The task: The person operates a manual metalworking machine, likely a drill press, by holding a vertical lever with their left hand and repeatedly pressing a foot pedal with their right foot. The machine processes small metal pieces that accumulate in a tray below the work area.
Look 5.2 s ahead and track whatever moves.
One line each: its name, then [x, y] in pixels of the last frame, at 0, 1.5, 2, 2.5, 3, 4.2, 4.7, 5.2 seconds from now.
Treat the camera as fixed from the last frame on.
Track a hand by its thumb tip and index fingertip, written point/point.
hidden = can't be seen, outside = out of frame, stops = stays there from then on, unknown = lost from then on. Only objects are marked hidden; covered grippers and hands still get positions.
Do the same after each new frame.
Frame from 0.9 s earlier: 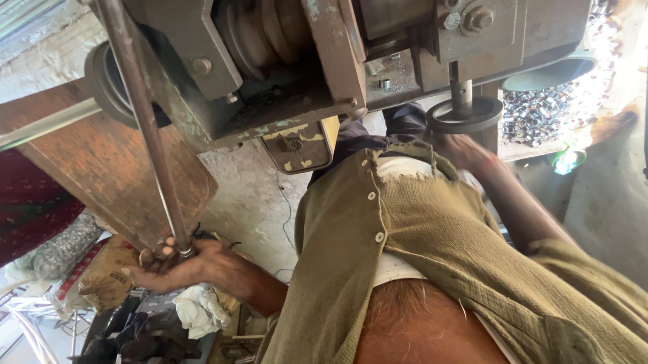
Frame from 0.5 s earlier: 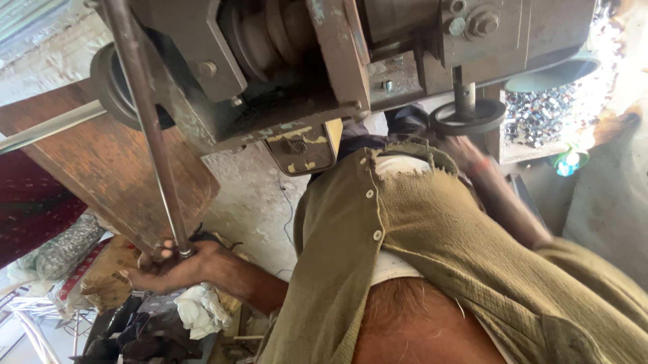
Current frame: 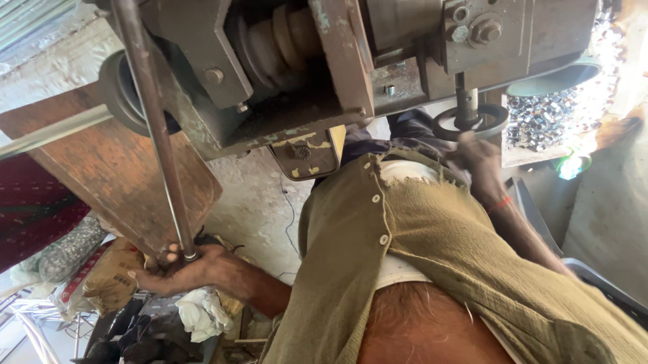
right hand: [463, 135]/[455, 141] [438, 151]/[431, 143] [456, 144]/[453, 140] [513, 120]/[479, 141] [542, 108]/[508, 140] [467, 129]/[457, 120] [448, 130]/[444, 122] [541, 116]/[489, 117]

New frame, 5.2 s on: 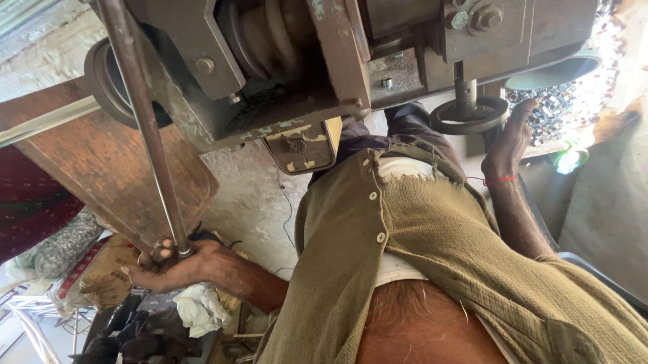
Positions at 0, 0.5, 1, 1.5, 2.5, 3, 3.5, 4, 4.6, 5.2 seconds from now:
right hand: [540, 109]/[488, 111] [539, 103]/[494, 129] [523, 109]/[485, 135] [438, 144]/[437, 146] [437, 141]/[432, 138] [451, 138]/[445, 149] [533, 107]/[484, 124] [467, 128]/[458, 141] [436, 129]/[437, 122] [489, 122]/[485, 112]

